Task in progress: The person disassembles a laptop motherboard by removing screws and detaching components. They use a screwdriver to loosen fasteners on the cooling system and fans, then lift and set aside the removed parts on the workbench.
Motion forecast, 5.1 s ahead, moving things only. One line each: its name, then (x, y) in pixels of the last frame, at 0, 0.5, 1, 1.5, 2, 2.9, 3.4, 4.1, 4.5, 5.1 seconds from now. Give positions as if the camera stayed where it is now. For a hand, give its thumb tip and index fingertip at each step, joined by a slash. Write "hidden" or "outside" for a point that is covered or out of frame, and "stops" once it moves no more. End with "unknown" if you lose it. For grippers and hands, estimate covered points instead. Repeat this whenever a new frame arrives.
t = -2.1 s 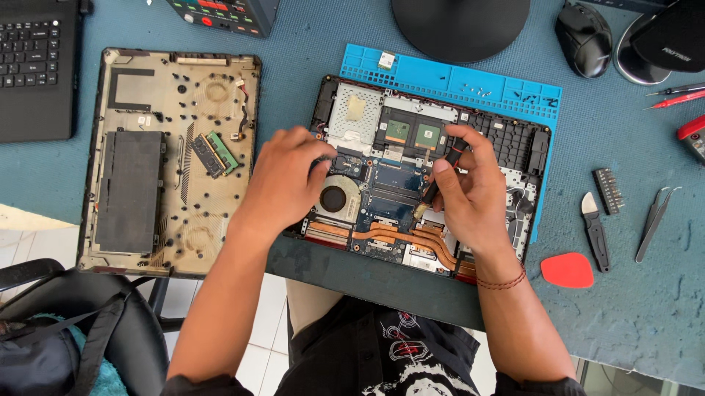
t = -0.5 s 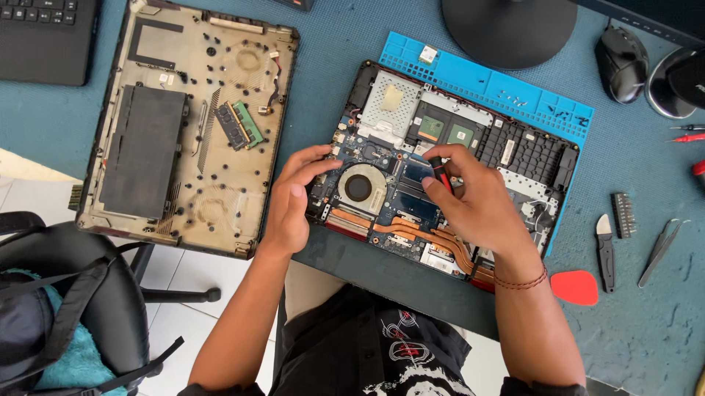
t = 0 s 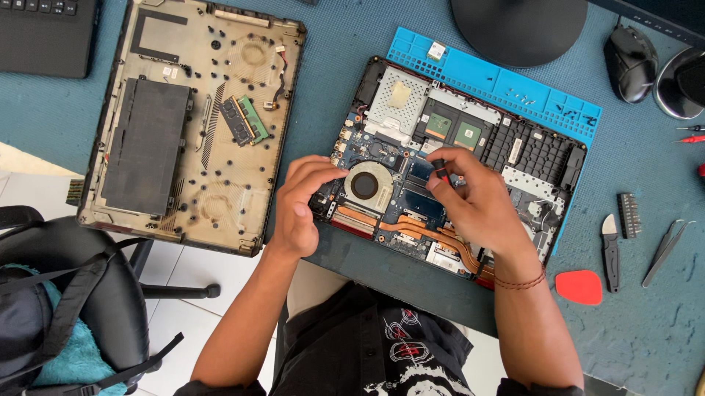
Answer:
black and red screwdriver: (442, 174) (480, 179) (495, 187) (525, 197) (591, 197) (540, 237) (537, 238) (573, 223) (585, 214) (609, 228)
left hand: (294, 209)/(347, 171) (289, 219)/(344, 167) (288, 212)/(346, 167) (339, 206)/(356, 168) (358, 161)/(362, 163) (483, 286)/(491, 240) (469, 301)/(463, 219) (368, 243)/(380, 193) (404, 202)/(394, 186) (397, 200)/(392, 189)
right hand: (441, 181)/(429, 159) (477, 173)/(469, 148) (492, 173)/(490, 144) (522, 188)/(523, 160) (598, 188)/(602, 161) (524, 243)/(540, 205) (530, 245)/(538, 216) (571, 225)/(584, 208) (578, 220)/(589, 209) (624, 214)/(639, 205)

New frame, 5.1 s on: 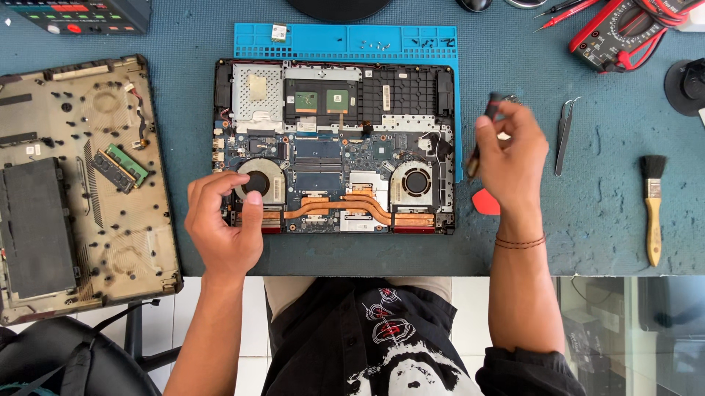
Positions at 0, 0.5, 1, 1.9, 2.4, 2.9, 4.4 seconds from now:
black and red screwdriver: (483, 137) (471, 113) (493, 117) (438, 104) (409, 103) (393, 104) (391, 109)
left hand: (250, 190)/(247, 181) (335, 186)/(332, 180) (373, 185)/(366, 165) (397, 176)/(378, 140) (390, 175)/(376, 141) (389, 173)/(376, 143) (392, 180)/(374, 144)
right hand: (488, 120)/(497, 106) (489, 97)/(505, 82) (518, 102)/(522, 99) (442, 98)/(463, 82) (408, 102)/(428, 83) (381, 114)/(394, 92) (388, 121)/(387, 102)

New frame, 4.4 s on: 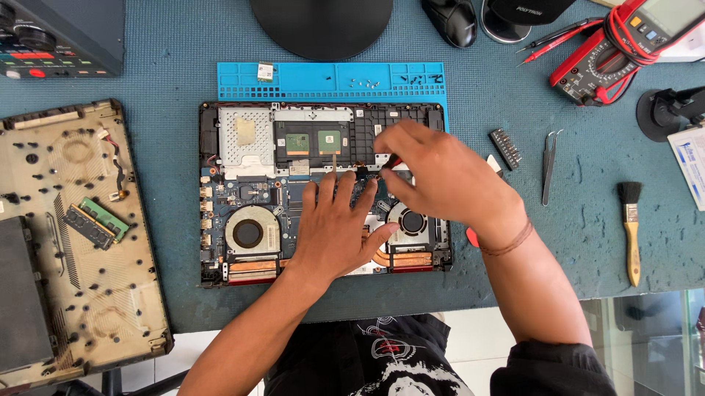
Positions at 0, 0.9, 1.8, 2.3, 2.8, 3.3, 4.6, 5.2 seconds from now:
black and red screwdriver: (391, 162) (394, 159) (392, 165) (401, 159) (400, 162) (402, 159) (421, 173) (412, 180)
left hand: (392, 227)/(371, 187) (392, 225)/(372, 185) (393, 223)/(372, 186) (393, 224)/(372, 186) (392, 224)/(372, 186) (394, 223)/(371, 186) (377, 201)/(376, 196) (374, 198)/(377, 193)
right hand: (389, 174)/(387, 156) (389, 159)/(398, 143) (396, 175)/(387, 163) (394, 161)/(401, 146) (397, 167)/(393, 154) (394, 160)/(400, 143) (427, 158)/(434, 148) (424, 164)/(424, 170)

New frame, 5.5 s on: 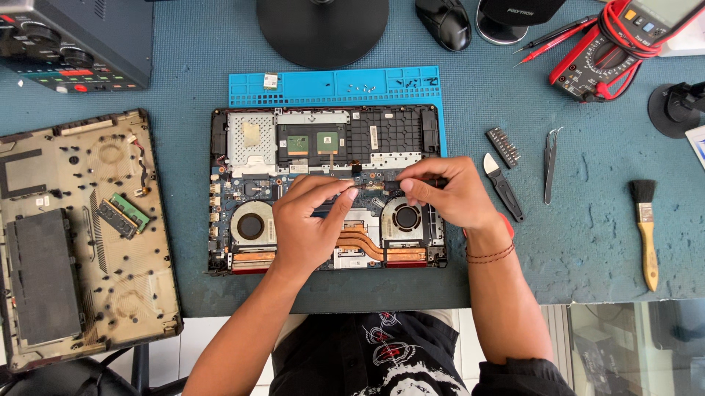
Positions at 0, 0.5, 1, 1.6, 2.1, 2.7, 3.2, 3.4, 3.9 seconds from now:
black and red screwdriver: (401, 184) (407, 193) (408, 192) (390, 189) (383, 183) (337, 77) (335, 69) (347, 54) (364, 55)
left hand: (352, 189)/(352, 183) (355, 200)/(354, 194) (348, 201)/(349, 194) (333, 187)/(340, 183) (336, 170)/(340, 163) (302, 168)/(305, 164) (301, 170)/(305, 163) (303, 169)/(307, 163) (307, 163)/(310, 160)
right hand: (402, 184)/(398, 180) (404, 190)/(393, 199) (399, 191)/(390, 189) (388, 198)/(379, 189) (379, 183)/(363, 181) (336, 89)/(336, 80) (336, 82)/(337, 80) (349, 69)/(353, 70) (368, 74)/(370, 70)

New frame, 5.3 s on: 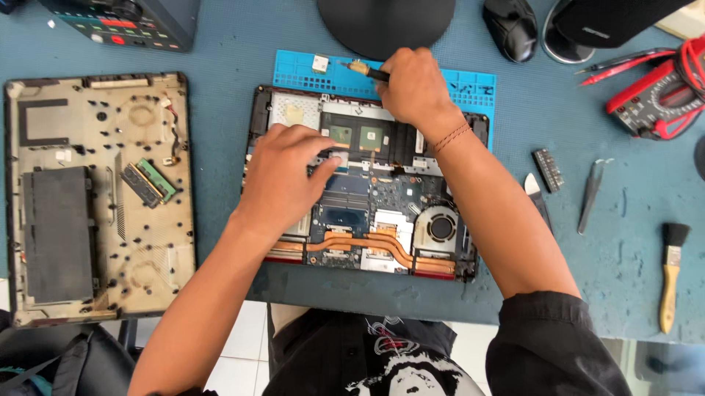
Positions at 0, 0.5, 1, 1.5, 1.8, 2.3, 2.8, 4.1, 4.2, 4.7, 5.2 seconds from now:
black and red screwdriver: (377, 75) (458, 151) (430, 187) (442, 188) (427, 187) (279, 193) (232, 175) (216, 177) (215, 177) (207, 184) (210, 184)
left hand: (336, 160)/(335, 143) (312, 215)/(320, 211) (241, 265)/(263, 233) (167, 290)/(225, 215) (161, 286)/(221, 211) (166, 283)/(222, 203) (175, 267)/(215, 198) (187, 262)/(220, 206) (188, 262)/(221, 204) (182, 264)/(220, 197) (183, 262)/(221, 197)
right hand: (381, 85)/(392, 91) (443, 164)/(466, 174) (427, 199)/(432, 196) (424, 192)/(441, 198) (411, 193)/(424, 198) (282, 203)/(275, 186) (229, 171)/(232, 159) (214, 180)/(211, 171) (211, 181)/(210, 173) (203, 190)/(205, 177) (211, 191)/(209, 185)

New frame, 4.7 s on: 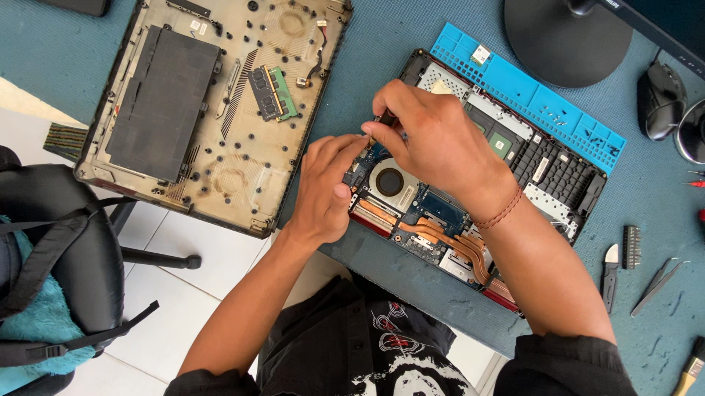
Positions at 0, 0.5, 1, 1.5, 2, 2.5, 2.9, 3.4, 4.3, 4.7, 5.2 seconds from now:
right hand: (369, 127)/(385, 116) (376, 132)/(382, 125) (371, 122)/(402, 117) (369, 125)/(393, 112) (370, 123)/(392, 110) (384, 127)/(378, 118) (392, 130)/(380, 123) (383, 136)/(382, 127) (376, 137)/(383, 121) (377, 138)/(384, 122) (386, 127)/(396, 123)

